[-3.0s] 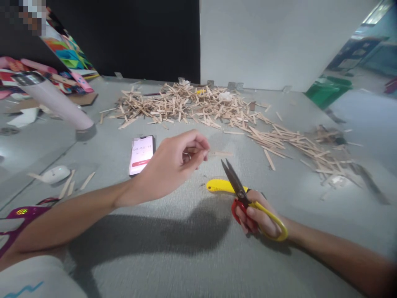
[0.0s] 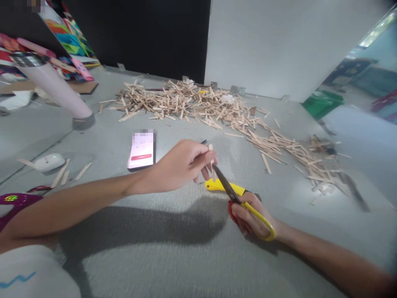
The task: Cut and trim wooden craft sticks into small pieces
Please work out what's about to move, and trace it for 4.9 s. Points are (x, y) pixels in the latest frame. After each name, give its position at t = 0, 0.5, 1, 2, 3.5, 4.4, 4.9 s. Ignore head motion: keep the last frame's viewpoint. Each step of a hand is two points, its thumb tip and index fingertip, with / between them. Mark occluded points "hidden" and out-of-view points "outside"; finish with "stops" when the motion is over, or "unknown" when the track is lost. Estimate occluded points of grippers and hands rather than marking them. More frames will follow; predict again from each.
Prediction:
wooden craft stick: (212, 162) (206, 166) (206, 164) (208, 163) (209, 164) (205, 166) (202, 169)
left hand: (220, 154)/(214, 171) (218, 161)/(201, 179) (219, 159)/(209, 173) (215, 155)/(207, 171) (217, 157)/(208, 173) (215, 158)/(204, 175) (215, 162)/(198, 178)
right hand: (227, 205)/(242, 226) (224, 212)/(243, 230) (234, 208)/(243, 229) (227, 201)/(249, 232) (225, 210)/(244, 230) stops

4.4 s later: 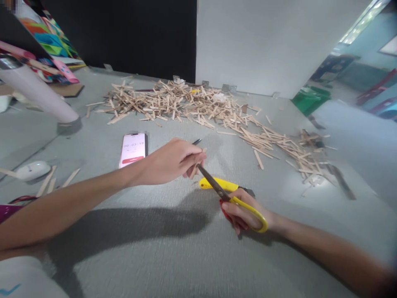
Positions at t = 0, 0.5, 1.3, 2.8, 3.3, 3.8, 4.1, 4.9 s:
scissors with red and yellow handles: (229, 199) (228, 201) (225, 202) (230, 193) (229, 193) (244, 208) stops
wooden craft stick: (197, 165) (194, 168) (190, 172) (198, 150) (187, 143) (207, 154) (195, 160) (194, 164)
left hand: (207, 156)/(197, 174) (207, 161)/(191, 178) (206, 169)/(182, 178) (205, 132)/(203, 150) (198, 130)/(193, 145) (206, 163)/(196, 158) (202, 152)/(193, 164) (199, 157)/(203, 154)
right hand: (218, 205)/(235, 222) (217, 206)/(236, 225) (218, 210)/(237, 222) (222, 196)/(237, 219) (223, 195)/(234, 218) (243, 221)/(250, 230) (246, 218)/(237, 221) (231, 219)/(243, 233)

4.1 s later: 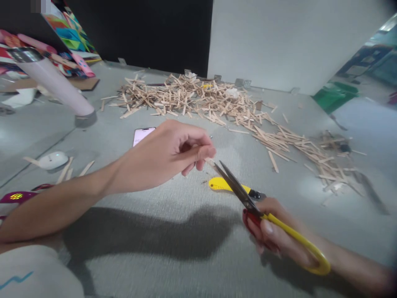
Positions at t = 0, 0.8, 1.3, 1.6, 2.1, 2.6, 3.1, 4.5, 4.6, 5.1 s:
scissors with red and yellow handles: (258, 214) (256, 216) (252, 218) (252, 218) (256, 213) (253, 211) (252, 210) (249, 203) (253, 202) (249, 206)
wooden craft stick: (208, 160) (207, 164) (207, 173) (208, 173) (216, 165) (215, 163) (213, 164) stops
left hand: (217, 152)/(207, 165) (214, 157)/(217, 154) (212, 161)/(217, 160) (216, 159)/(216, 159) (228, 154)/(224, 172) (220, 152)/(223, 172) (227, 157)/(218, 174) (218, 160)/(214, 174) (220, 157)/(217, 171) (222, 154)/(221, 169)
right hand: (263, 228)/(250, 227) (245, 227)/(256, 241) (238, 229)/(261, 241) (236, 229)/(262, 241) (241, 226)/(264, 239) (238, 217)/(262, 234) (236, 211)/(261, 238) (241, 203)/(266, 234) (249, 200)/(268, 231) (249, 208)/(263, 238)

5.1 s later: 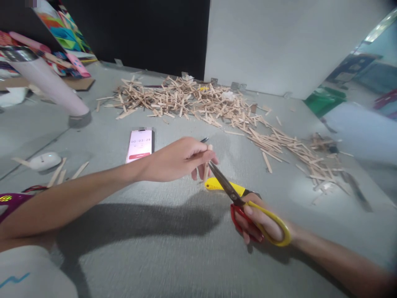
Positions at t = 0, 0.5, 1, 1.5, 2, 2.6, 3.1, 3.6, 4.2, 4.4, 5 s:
wooden craft stick: (207, 165) (208, 168) (207, 165) (208, 165) (210, 164) (210, 165) (210, 167) (208, 166) (205, 171) (203, 173) (204, 166)
left hand: (217, 155)/(216, 169) (221, 159)/(215, 174) (217, 158)/(213, 172) (220, 155)/(216, 170) (218, 155)/(216, 170) (217, 154)/(215, 171) (220, 157)/(216, 174) (225, 159)/(214, 175) (220, 164)/(212, 179) (218, 170)/(213, 182) (219, 156)/(212, 170)
right hand: (242, 206)/(256, 235) (233, 205)/(254, 236) (229, 204)/(255, 236) (235, 207)/(247, 231) (229, 205)/(249, 231) (226, 207)/(248, 234) (225, 208)/(248, 237) (228, 209)/(244, 231) (228, 208)/(254, 239) (227, 210)/(253, 238) (230, 209)/(241, 227)

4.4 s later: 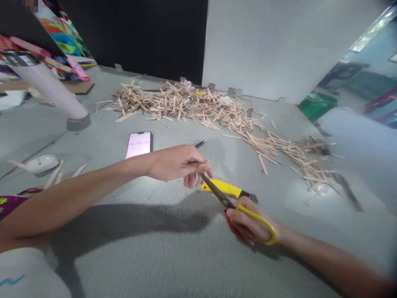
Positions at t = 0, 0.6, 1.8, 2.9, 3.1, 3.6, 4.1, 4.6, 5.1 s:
wooden craft stick: (200, 175) (201, 167) hidden (192, 165) stops
left hand: (215, 171)/(210, 183) (216, 158)/(209, 171) (246, 137)/(253, 143) (196, 91)/(229, 101) (193, 99)/(221, 108) (191, 110)/(217, 128) (217, 155)/(220, 151) (217, 158)/(218, 162) (221, 169)/(223, 166)
right hand: (224, 211)/(249, 238) (227, 209)/(238, 228) (218, 144)/(216, 118) (227, 128)/(211, 113) (249, 111)/(248, 91) (243, 97)/(237, 99) (236, 119)/(225, 132) (246, 128)/(243, 118) (227, 166)/(237, 135)

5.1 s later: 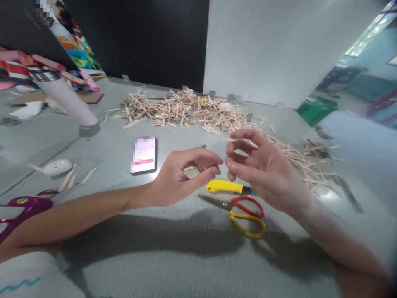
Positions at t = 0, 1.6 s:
left hand: (221, 170)/(223, 167) (200, 140)/(199, 134)

